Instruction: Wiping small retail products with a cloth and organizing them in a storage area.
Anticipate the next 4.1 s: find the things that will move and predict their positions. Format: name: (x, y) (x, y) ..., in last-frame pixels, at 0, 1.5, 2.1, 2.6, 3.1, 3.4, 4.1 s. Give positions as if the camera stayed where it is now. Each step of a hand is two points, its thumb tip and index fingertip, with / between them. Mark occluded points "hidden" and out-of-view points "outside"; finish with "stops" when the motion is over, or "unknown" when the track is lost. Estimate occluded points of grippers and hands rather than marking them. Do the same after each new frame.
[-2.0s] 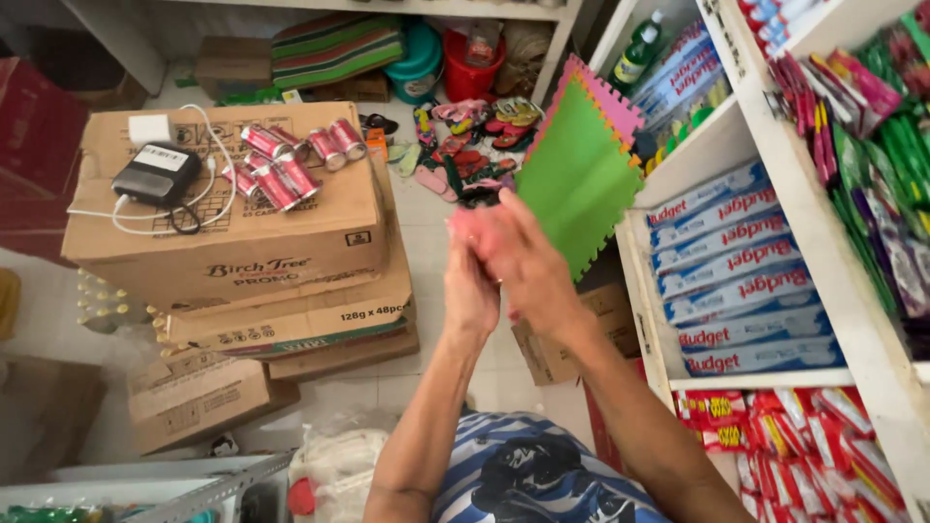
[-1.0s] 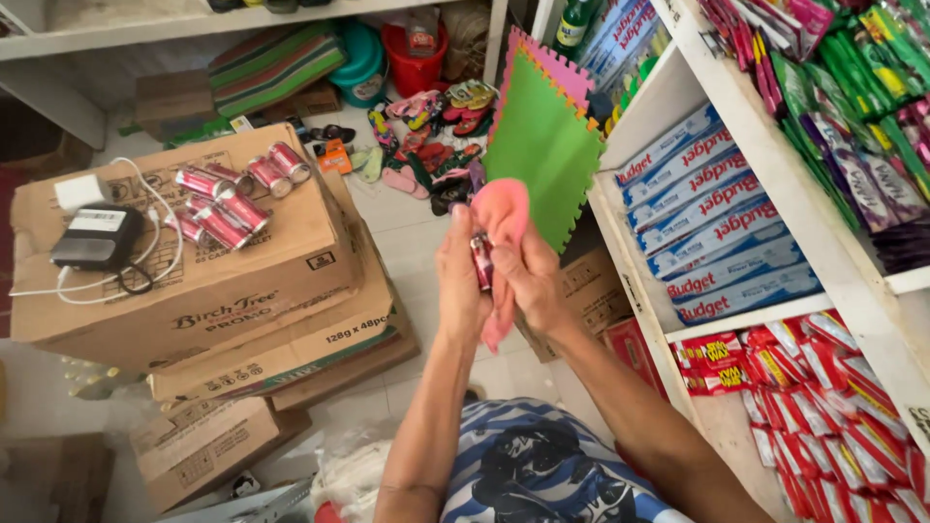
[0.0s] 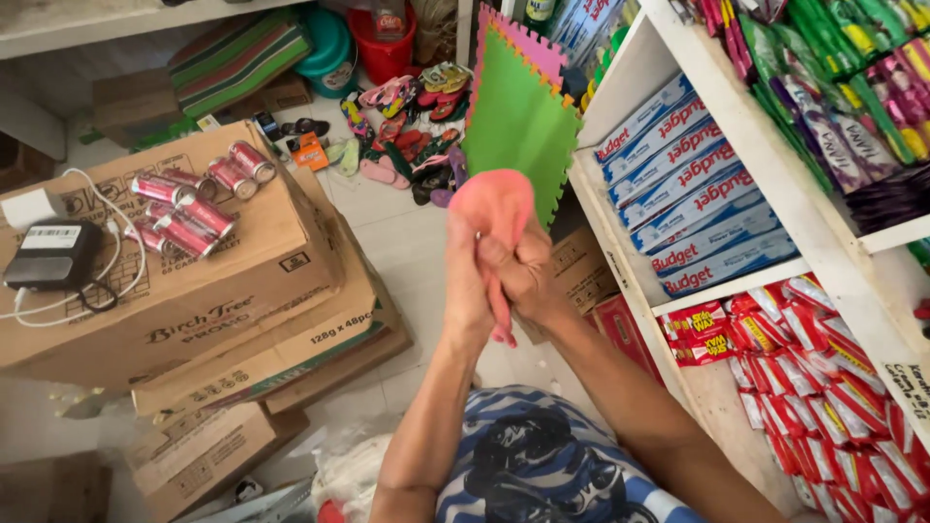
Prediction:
pink cloth: (494, 208) (496, 209) (508, 235) (510, 238) (531, 215) (523, 217) (520, 209)
two-pack of red batteries: hidden (466, 247) (467, 245) (462, 233) (476, 230) (480, 228) (500, 253)
left hand: (463, 220)/(481, 210) (438, 211)/(463, 214) (434, 205)/(467, 223) (446, 201)/(469, 196) (453, 195)/(484, 184) (471, 219)/(479, 185) (522, 262)/(529, 219)
right hand: (485, 243)/(484, 262) (488, 234)/(482, 235) (492, 275)/(479, 297) (495, 270)/(497, 288) (514, 243)/(510, 275) (510, 242)/(506, 269) (512, 231)/(518, 227)

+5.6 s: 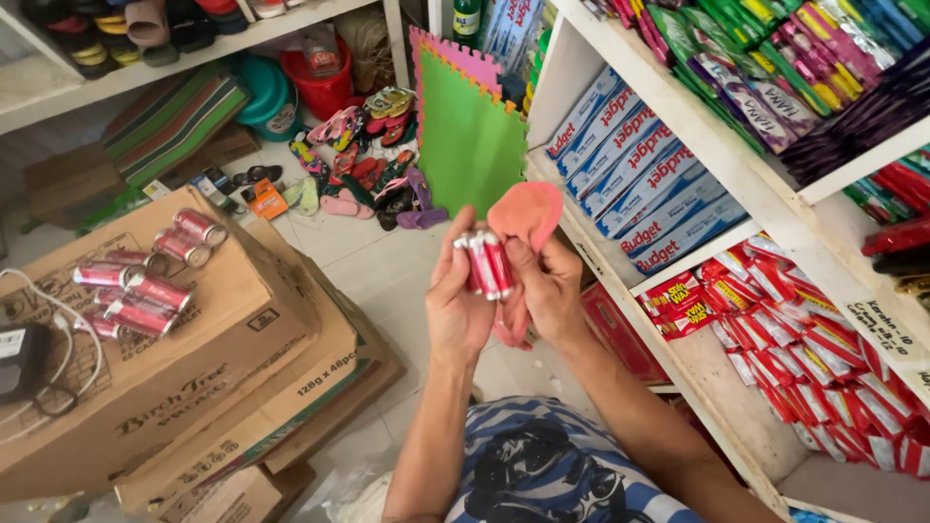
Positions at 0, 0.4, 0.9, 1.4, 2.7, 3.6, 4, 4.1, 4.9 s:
pink cloth: (526, 218) (526, 220) (500, 235) (509, 255) (550, 201) (612, 204) (625, 191) (626, 185) (575, 177)
two-pack of red batteries: (487, 264) (487, 260) (482, 277) (475, 267) (510, 255) (599, 248) (617, 290) (611, 276) (543, 210)
left hand: (461, 251)/(463, 211) (491, 254)/(490, 217) (479, 257)/(484, 238) (456, 237)/(463, 238) (532, 274)/(519, 234) (600, 257)/(599, 229) (604, 283)/(610, 250) (618, 281)/(623, 251) (558, 206)/(560, 202)
right hand: (507, 243)/(501, 251) (518, 238)/(512, 261) (502, 269)/(484, 259) (512, 283)/(503, 230) (557, 222)/(534, 239) (642, 255)/(621, 241) (680, 254)/(621, 223) (660, 243)/(611, 226) (576, 216)/(581, 176)

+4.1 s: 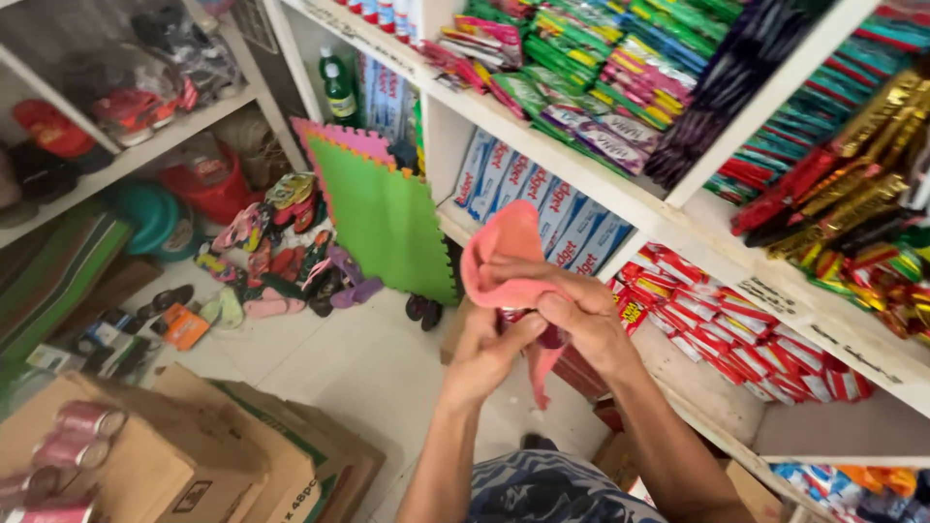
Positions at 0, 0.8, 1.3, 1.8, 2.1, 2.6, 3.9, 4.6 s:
pink cloth: (503, 253) (462, 250) (435, 245) (471, 221) (489, 263) (438, 238) (596, 250) (676, 235)
two-pack of red batteries: (529, 324) (448, 280) (420, 259) (462, 258) (447, 257) (464, 265) (627, 211) (674, 153)
left hand: (537, 327)/(533, 297) (460, 274)/(462, 268) (397, 251)/(426, 244) (448, 252)/(455, 246) (443, 256)/(439, 251) (446, 266)/(453, 237) (564, 193)/(581, 196) (649, 194)/(618, 149)
right hand: (548, 300)/(504, 292) (474, 284)/(466, 248) (461, 287)/(459, 244) (498, 240)/(488, 248) (516, 250)/(521, 217) (461, 295)/(472, 243) (620, 242)/(642, 193) (654, 187)/(698, 141)

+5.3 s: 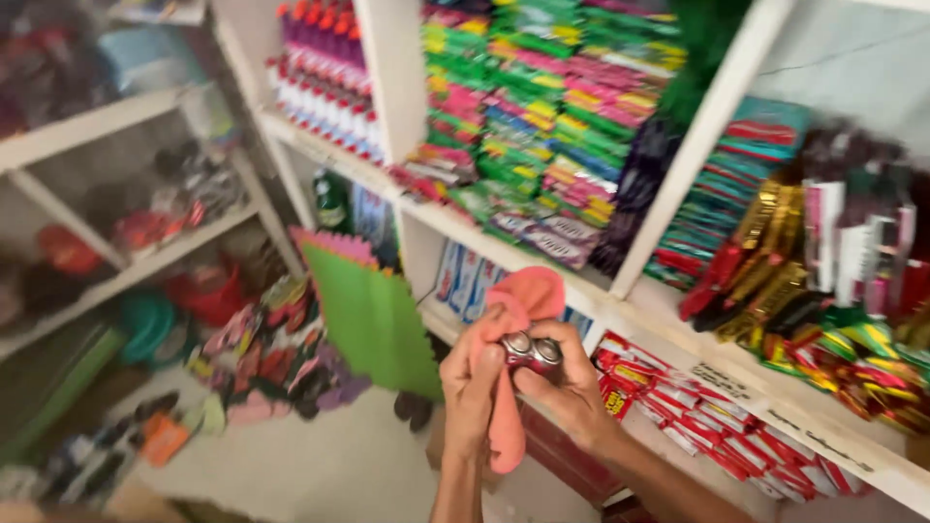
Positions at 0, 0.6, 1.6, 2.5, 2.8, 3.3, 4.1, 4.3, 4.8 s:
pink cloth: (517, 312) (468, 414) (495, 432) (435, 418) (430, 434) (416, 436) (337, 487) (333, 499) outside
two-pack of red batteries: (530, 356) (490, 451) hidden (472, 512) hidden hidden outside outside hidden
left hand: (497, 354)/(501, 322) (463, 434)/(469, 393) (533, 500)/(507, 439) (421, 456)/(433, 422) (410, 462)/(422, 421) (402, 474)/(399, 431) outside/(369, 492) outside/(366, 504) outside
right hand: (519, 380)/(528, 334) (479, 435)/(473, 402) (519, 465)/(497, 449) (458, 477)/(456, 448) (432, 489)/(431, 458) (441, 469)/(428, 446) outside/(416, 492) outside (409, 521)/(377, 488)

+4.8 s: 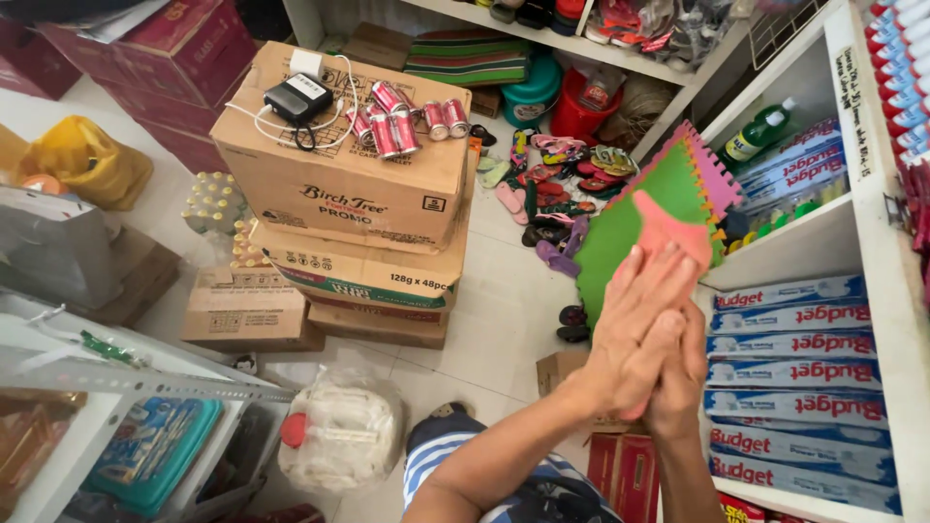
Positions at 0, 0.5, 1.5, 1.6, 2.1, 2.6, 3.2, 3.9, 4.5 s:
pink cloth: (670, 237) (634, 225) (610, 230) (602, 227) (556, 210) (574, 210) (594, 220) (575, 225) (575, 245)
two-pack of red batteries: hidden hidden (644, 302) (641, 292) (577, 255) (592, 305) (625, 274) (628, 252) (614, 274)
left hand: (674, 323)/(688, 264) (658, 311)/(657, 242) (598, 275)/(607, 236) (590, 270)/(599, 228) (562, 260)/(558, 215) (583, 255)/(580, 214) (593, 262)/(601, 227) (621, 283)/(598, 228) (630, 294)/(615, 239)
right hand: (668, 333)/(666, 293) (651, 286)/(644, 235) (648, 310)/(681, 258) (629, 298)/(681, 251) (587, 248)/(587, 213) (613, 285)/(583, 264) (625, 275)/(656, 223) (632, 239)/(619, 196) (601, 275)/(589, 255)

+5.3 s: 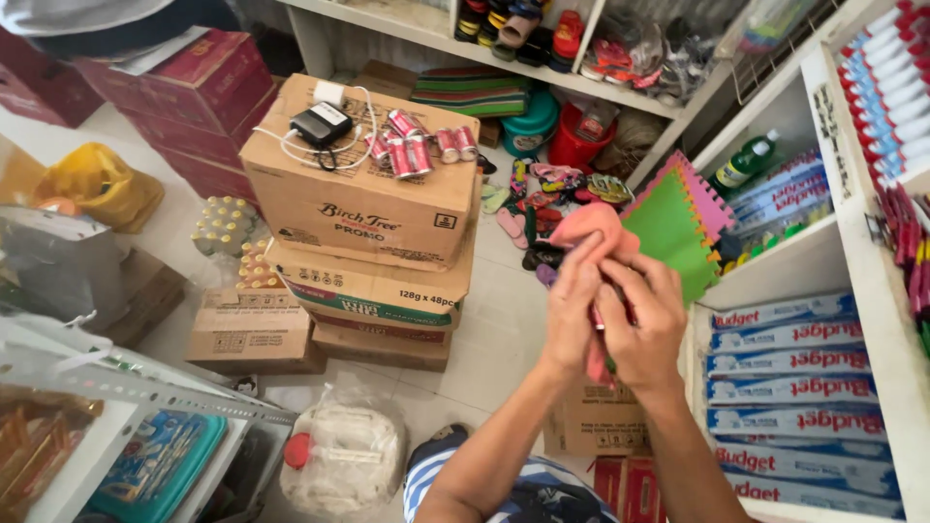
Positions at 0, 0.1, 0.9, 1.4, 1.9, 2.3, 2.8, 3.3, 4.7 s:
pink cloth: (593, 230) (593, 233) (549, 230) (592, 249) (577, 266) (568, 270) (573, 278) (557, 260) (568, 269)
two-pack of red batteries: (599, 312) (605, 291) (578, 272) (647, 253) (603, 266) (606, 270) (610, 273) (583, 271) (622, 278)
left hand: (590, 267)/(606, 236) (570, 266)/(585, 237) (584, 282)/(562, 233) (619, 295)/(615, 251) (570, 265)/(588, 275) (570, 274)/(558, 258) (574, 278)/(566, 263) (581, 284)/(566, 255) (592, 294)/(591, 281)
right hand: (599, 286)/(600, 262) (598, 297)/(624, 252) (617, 283)/(616, 258) (672, 240)/(650, 234) (600, 248)/(599, 263) (610, 238)/(606, 259) (612, 233)/(607, 262) (617, 235)/(602, 243) (654, 252)/(628, 237)

